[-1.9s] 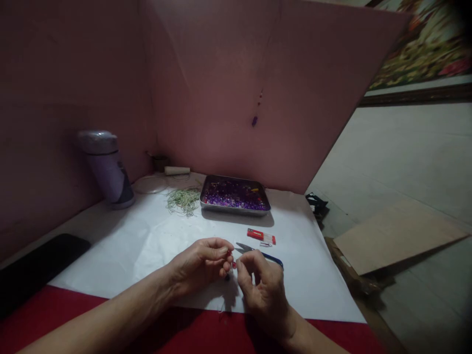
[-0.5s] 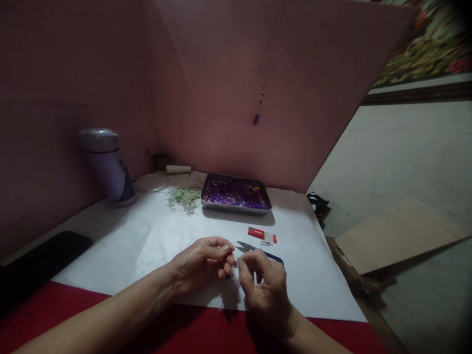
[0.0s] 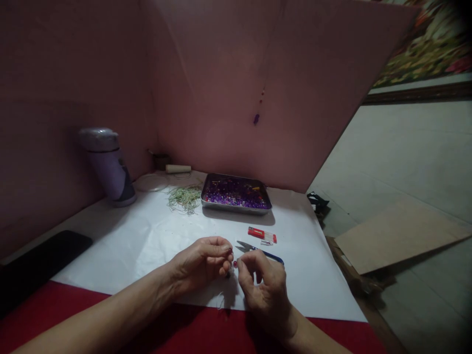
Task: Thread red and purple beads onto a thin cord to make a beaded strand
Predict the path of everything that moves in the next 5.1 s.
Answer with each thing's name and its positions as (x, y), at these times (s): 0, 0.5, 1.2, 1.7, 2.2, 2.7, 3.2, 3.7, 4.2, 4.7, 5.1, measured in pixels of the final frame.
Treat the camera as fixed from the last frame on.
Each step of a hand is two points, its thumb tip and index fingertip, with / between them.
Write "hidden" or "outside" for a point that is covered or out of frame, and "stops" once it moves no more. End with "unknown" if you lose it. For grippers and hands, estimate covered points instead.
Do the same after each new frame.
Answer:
left hand: (233, 250)/(231, 250) (232, 249)/(232, 250) (232, 250)/(232, 248) (231, 254)/(235, 248) (229, 256)/(232, 249) (230, 253)/(232, 249) (230, 253)/(233, 249) (231, 254)/(233, 250) (233, 258)/(236, 253) (233, 245)/(235, 254) (237, 251)/(231, 261)
right hand: (242, 265)/(241, 273) (242, 265)/(241, 272) (243, 264)/(242, 273) (243, 265)/(242, 273) (242, 265)/(242, 273) (243, 265)/(241, 273) (242, 265)/(241, 273) (242, 266)/(240, 274) (239, 265)/(237, 270) (237, 264)/(232, 257) (238, 263)/(231, 260)

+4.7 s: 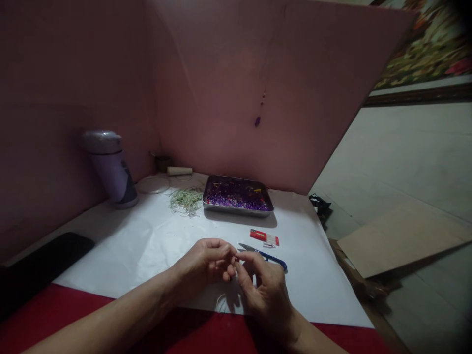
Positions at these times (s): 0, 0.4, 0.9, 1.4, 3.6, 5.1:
thin cord with red and purple beads: (236, 264) (235, 265) (233, 276) (247, 263) (229, 274) (232, 271)
left hand: (235, 247)/(237, 257) (240, 254)/(233, 264) (232, 240)/(233, 253) (248, 266)/(246, 271) (237, 257)/(234, 264) (240, 258)/(237, 260)
right hand: (239, 267)/(235, 260) (240, 266)/(234, 263) (240, 252)/(240, 260) (259, 237)/(257, 243) (248, 261)/(242, 257) (243, 250)/(246, 260)

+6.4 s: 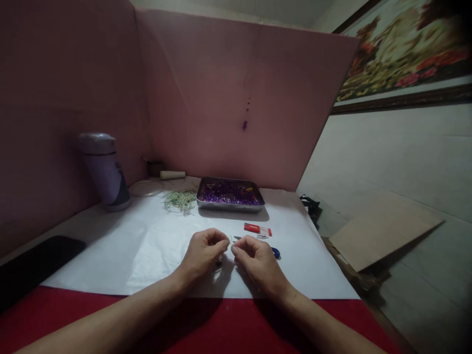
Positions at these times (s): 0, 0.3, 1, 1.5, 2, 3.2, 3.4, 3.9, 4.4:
thin cord with red and purple beads: (223, 259) (222, 259) (222, 262) (231, 256) (233, 254) (227, 260) (228, 260) (234, 260) (235, 257)
left hand: (229, 243)/(228, 247) (227, 245)/(227, 248) (231, 248)/(229, 250) (230, 249)/(231, 255) (231, 248)/(233, 251) (224, 237)/(222, 244) (222, 237)/(223, 242) (234, 252)/(235, 258) (230, 249)/(232, 257)
right hand: (234, 247)/(235, 254) (236, 246)/(241, 258) (236, 243)/(239, 245) (233, 246)/(237, 241) (236, 246)/(237, 253) (234, 243)/(238, 248) (235, 244)/(239, 246) (237, 246)/(240, 241) (237, 245)/(236, 237)

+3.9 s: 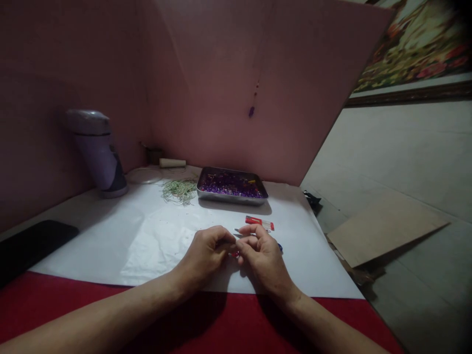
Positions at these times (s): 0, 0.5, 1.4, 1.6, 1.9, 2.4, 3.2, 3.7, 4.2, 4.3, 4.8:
left hand: (234, 245)/(235, 251) (230, 242)/(232, 251) (231, 241)/(232, 247) (231, 240)/(234, 246) (231, 240)/(234, 246) (230, 241)/(232, 247) (232, 241)/(234, 247) (231, 242)/(233, 243) (234, 246)/(237, 243) (236, 244)/(235, 243) (227, 235)/(231, 236)
right hand: (238, 240)/(241, 234) (238, 239)/(237, 230) (233, 247)/(236, 229) (232, 249)/(232, 238) (233, 249)/(230, 249) (234, 246)/(233, 252) (236, 250)/(237, 256) (236, 239)/(239, 246) stops

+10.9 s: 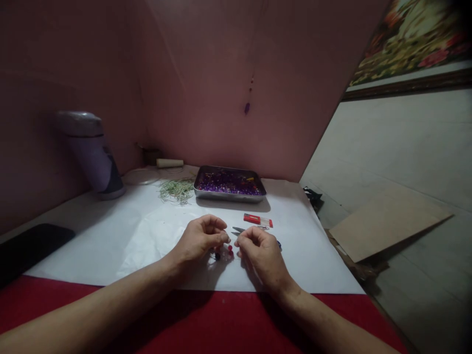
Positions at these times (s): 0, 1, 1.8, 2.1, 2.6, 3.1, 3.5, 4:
right hand: (240, 240)/(240, 245) (230, 242)/(234, 252) (231, 242)/(233, 249) (233, 244)/(234, 250) (234, 239)/(232, 244) (235, 234)/(233, 242) (232, 242)/(234, 251) (235, 236)/(235, 241)

